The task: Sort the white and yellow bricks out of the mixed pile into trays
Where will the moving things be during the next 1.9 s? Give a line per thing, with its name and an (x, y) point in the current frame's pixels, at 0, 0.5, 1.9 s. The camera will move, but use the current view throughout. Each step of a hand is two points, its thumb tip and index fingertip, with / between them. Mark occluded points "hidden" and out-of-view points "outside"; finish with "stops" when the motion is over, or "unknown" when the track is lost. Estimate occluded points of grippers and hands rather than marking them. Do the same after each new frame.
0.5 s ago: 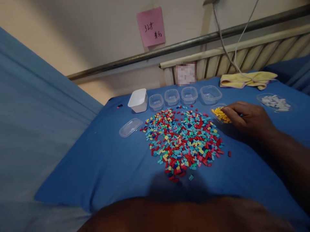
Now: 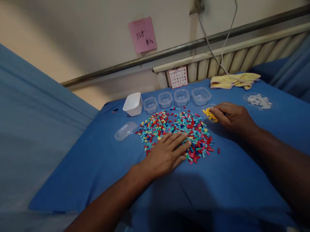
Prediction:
left hand: (186, 160)/(190, 145) (182, 132)/(172, 121) (197, 143)/(184, 127)
right hand: (212, 111)/(211, 117) (212, 113)/(212, 119) (209, 117)/(212, 123)

